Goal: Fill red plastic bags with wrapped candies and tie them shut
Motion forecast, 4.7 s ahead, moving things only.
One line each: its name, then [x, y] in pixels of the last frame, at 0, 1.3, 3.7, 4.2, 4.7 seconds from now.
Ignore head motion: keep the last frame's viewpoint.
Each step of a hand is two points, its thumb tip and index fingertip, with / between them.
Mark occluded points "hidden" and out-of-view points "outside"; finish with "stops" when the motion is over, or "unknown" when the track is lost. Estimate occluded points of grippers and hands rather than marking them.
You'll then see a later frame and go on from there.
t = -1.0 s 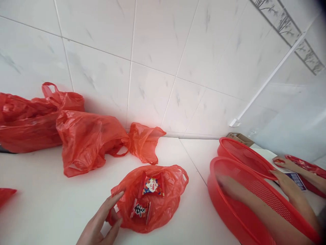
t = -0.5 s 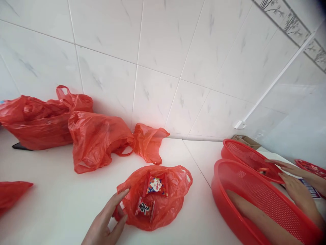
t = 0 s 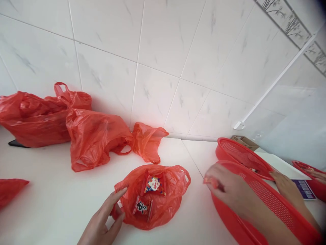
red plastic bag: [152, 196] [152, 196] [148, 206] [151, 213] [150, 215]
small bunch of red wrapped candies: [212, 182] [162, 191] hidden hidden hidden

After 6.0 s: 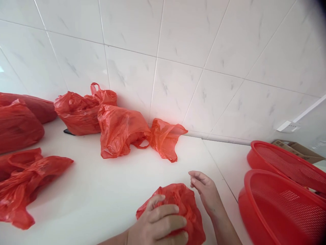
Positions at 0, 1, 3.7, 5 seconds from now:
red plastic bag: [173, 212] [170, 214] outside hidden
red plastic bag: [167, 138] [167, 138] [167, 138] [181, 180]
left hand: outside/[192, 235] [164, 207]/[176, 182] [46, 176]/[47, 154] [162, 166]/[160, 170]
right hand: [192, 178]/[189, 177] [170, 202]/[162, 191] [173, 184]/[172, 183] [177, 173]/[171, 165]

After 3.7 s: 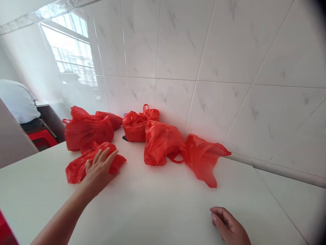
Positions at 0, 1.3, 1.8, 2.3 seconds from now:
red plastic bag: [94, 161] [139, 170] stops
red plastic bag: [205, 157] [222, 210] [213, 219] [203, 230]
left hand: [116, 166]/[118, 151] [200, 184]/[198, 189] [187, 173]/[182, 167] [180, 215]/[199, 206]
right hand: [212, 212]/[211, 211] [218, 200]/[210, 188] unknown

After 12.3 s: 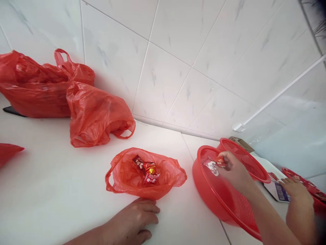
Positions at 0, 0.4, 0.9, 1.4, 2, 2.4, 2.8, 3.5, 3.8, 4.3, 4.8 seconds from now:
red plastic bag: [146, 174] [146, 174] [146, 174] [146, 174] [145, 178] [153, 173] [153, 176] [152, 177] [149, 178] [146, 179] [146, 175]
bunch of red and white wrapped candies: hidden [154, 170] [146, 173] [146, 173] [146, 173] [148, 172] [143, 174] [142, 174] hidden hidden hidden
pink-red candy packet: [151, 179] [151, 179] [151, 179] [151, 179] [151, 179] [152, 180] [152, 180] [147, 183] [157, 181] [158, 174] [164, 172]
red and gold candy packet: [150, 168] hidden hidden hidden hidden hidden [149, 174] [149, 174] [151, 174] [154, 168] [144, 178]
left hand: [145, 238]/[160, 234] [145, 241]/[159, 236] [143, 238]/[160, 232] [150, 234]/[163, 233] [117, 175]/[109, 156] [131, 153]/[130, 146] [123, 159]/[121, 154] [129, 166]/[127, 156] [125, 160]/[125, 158] [123, 159]/[128, 157] [123, 159]/[128, 160]

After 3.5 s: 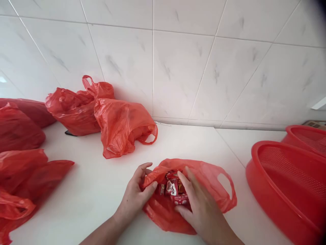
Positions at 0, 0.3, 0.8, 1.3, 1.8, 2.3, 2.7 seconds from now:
red plastic bag: [186, 195] [181, 198] [177, 199] [177, 194] [180, 195] [180, 204] [177, 205]
pink-red candy packet: [180, 199] [193, 198] [193, 190] [201, 187] hidden hidden hidden
red and gold candy packet: [181, 187] [184, 188] [186, 180] [176, 193] [175, 192] [193, 185] [193, 184]
left hand: [155, 179]/[152, 165] [149, 173]/[151, 168] [147, 171]/[154, 167] stops
right hand: [186, 201]/[180, 179] [184, 200]/[182, 180] [201, 185]/[195, 188] [200, 186]/[195, 179] [187, 203]/[175, 183] [191, 187]/[192, 178] [203, 178]/[194, 169]

